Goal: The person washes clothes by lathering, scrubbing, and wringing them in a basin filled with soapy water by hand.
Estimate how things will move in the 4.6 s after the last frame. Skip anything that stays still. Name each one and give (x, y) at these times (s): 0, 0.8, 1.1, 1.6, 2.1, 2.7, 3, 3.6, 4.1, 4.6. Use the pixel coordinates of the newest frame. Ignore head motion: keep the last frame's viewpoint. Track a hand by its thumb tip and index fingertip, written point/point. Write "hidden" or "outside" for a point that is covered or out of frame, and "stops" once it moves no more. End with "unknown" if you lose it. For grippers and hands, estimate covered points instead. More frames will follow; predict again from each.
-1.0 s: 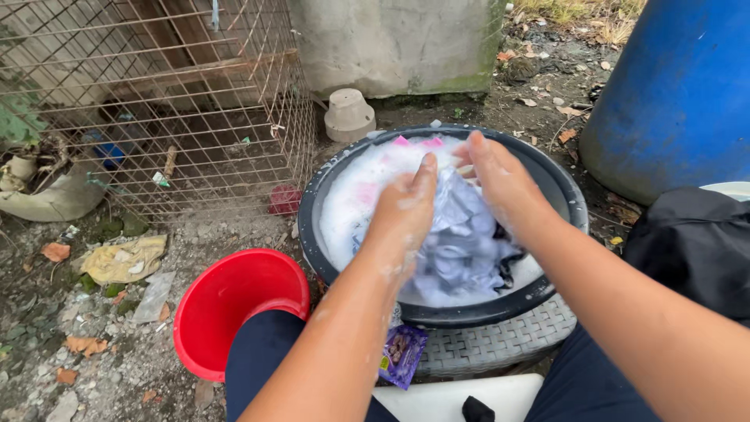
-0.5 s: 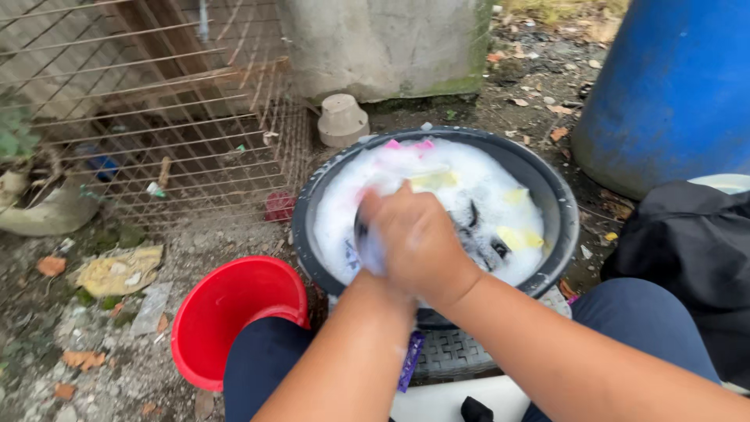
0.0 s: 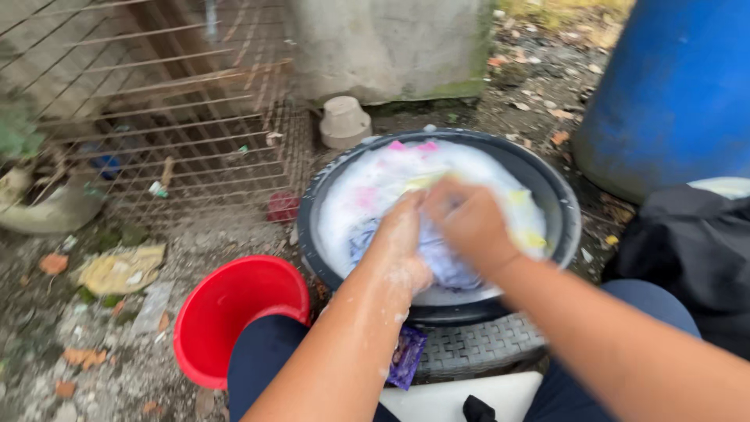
lavender-blue garment with black patterned trim: (431, 249) (393, 224) (439, 259) (448, 202) (456, 218) (420, 221) (383, 226) (401, 269) (414, 269) (369, 254)
left hand: (410, 193)/(430, 195) (411, 171)/(432, 168) (419, 181)/(439, 181) (386, 136)/(367, 122) (440, 159)/(439, 158) (403, 165)/(426, 164) (396, 186)/(406, 197) (335, 98)/(349, 109) (403, 221)/(405, 229) (384, 187)/(399, 192)
right hand: (427, 203)/(431, 204) (407, 193)/(409, 184) (399, 179)/(413, 172) (500, 95)/(492, 115) (467, 147)/(479, 112) (400, 148)/(399, 167) (380, 195)/(391, 207) (425, 252)/(422, 243) (425, 249)/(417, 237) (389, 218)/(391, 217)

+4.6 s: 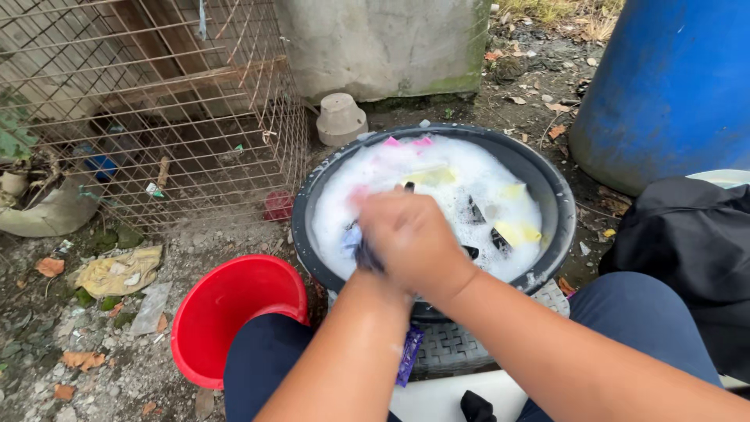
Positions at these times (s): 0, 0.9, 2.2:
lavender-blue garment with black patterned trim: (368, 246) (435, 231) (437, 211)
left hand: (383, 179)/(398, 184) (424, 174)/(419, 165) (398, 143)/(381, 151)
right hand: (388, 209)/(390, 209) (428, 151)/(442, 159) (488, 119)/(493, 129)

